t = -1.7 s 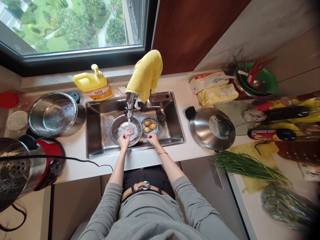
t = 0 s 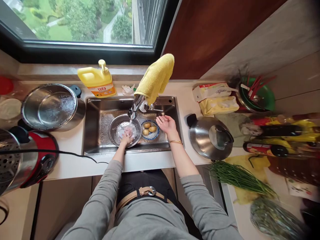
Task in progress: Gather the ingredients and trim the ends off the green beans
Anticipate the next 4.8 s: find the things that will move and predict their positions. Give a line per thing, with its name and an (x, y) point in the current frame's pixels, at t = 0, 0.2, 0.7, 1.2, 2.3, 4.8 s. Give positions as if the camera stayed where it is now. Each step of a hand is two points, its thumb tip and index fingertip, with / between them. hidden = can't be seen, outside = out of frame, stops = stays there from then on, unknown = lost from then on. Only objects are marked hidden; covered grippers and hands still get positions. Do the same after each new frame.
left hand: (133, 138)/(131, 134) (129, 141)/(130, 138) (126, 142)/(126, 141) (131, 137)/(131, 132) (127, 129)/(128, 124) (133, 137)/(129, 132)
right hand: (164, 117)/(163, 114) (163, 117)/(163, 115) (160, 114)/(160, 112) (162, 115)/(162, 114) (161, 118)/(160, 115) (166, 108)/(161, 106)

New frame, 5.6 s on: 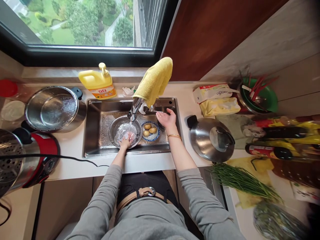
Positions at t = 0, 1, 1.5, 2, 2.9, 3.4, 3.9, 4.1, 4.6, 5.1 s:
plastic bag of green beans: (277, 221) (277, 221) (277, 221) (277, 221) (277, 221) (284, 229) (198, 206) (123, 219) outside outside
right hand: (166, 110)/(161, 108) (167, 108)/(161, 108) (168, 104)/(163, 104) (143, 137)/(146, 129) unknown

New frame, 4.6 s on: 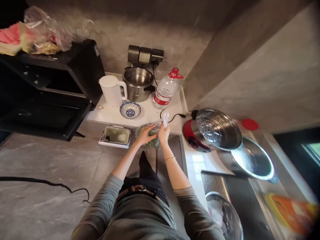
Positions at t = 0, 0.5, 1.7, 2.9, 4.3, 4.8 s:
plastic bag of green beans: (150, 135) (152, 115) stops
left hand: (156, 135)/(157, 126) (148, 110)/(152, 107) (139, 126)/(137, 119) (141, 118)/(142, 107) (121, 128)/(122, 125) (122, 129)/(124, 131)
right hand: (162, 122)/(159, 123) (156, 104)/(156, 102) (153, 118)/(155, 115) (156, 118)/(155, 114) (121, 120)/(123, 124) (122, 122)/(124, 125)

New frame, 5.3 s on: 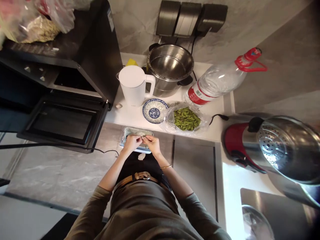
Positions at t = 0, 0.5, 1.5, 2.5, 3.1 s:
left hand: (139, 139)/(139, 143) (139, 136)/(139, 140) (135, 135)/(136, 137) (145, 134)/(146, 135) (147, 115)/(146, 113)
right hand: (142, 137)/(142, 138) (143, 136)/(143, 136) (148, 129)/(148, 128) (178, 122)/(180, 117) (165, 124)/(173, 116)

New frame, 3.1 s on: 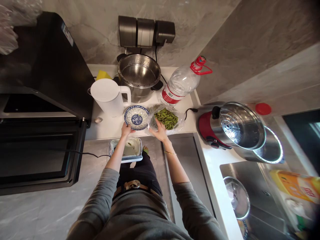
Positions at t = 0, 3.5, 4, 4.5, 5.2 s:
plastic bag of green beans: (166, 119) hidden (119, 120) (118, 118) (121, 121)
empty blue and white patterned dish: (137, 117) (148, 116) (148, 122) stops
left hand: (130, 124)/(129, 122) (138, 116)/(140, 115) (136, 125)/(135, 119) (132, 125)/(134, 122) (114, 131)/(110, 117)

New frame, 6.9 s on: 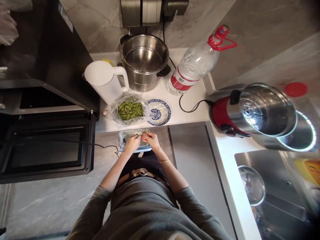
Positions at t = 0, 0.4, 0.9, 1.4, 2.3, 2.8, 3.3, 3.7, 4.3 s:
left hand: (139, 138)/(141, 138) (137, 139)/(139, 140) (139, 136)/(139, 136) (137, 130)/(139, 137) (134, 131)/(136, 139) (137, 131)/(137, 139) (138, 135)/(137, 137) (135, 134)/(137, 137) (132, 135)/(132, 137)

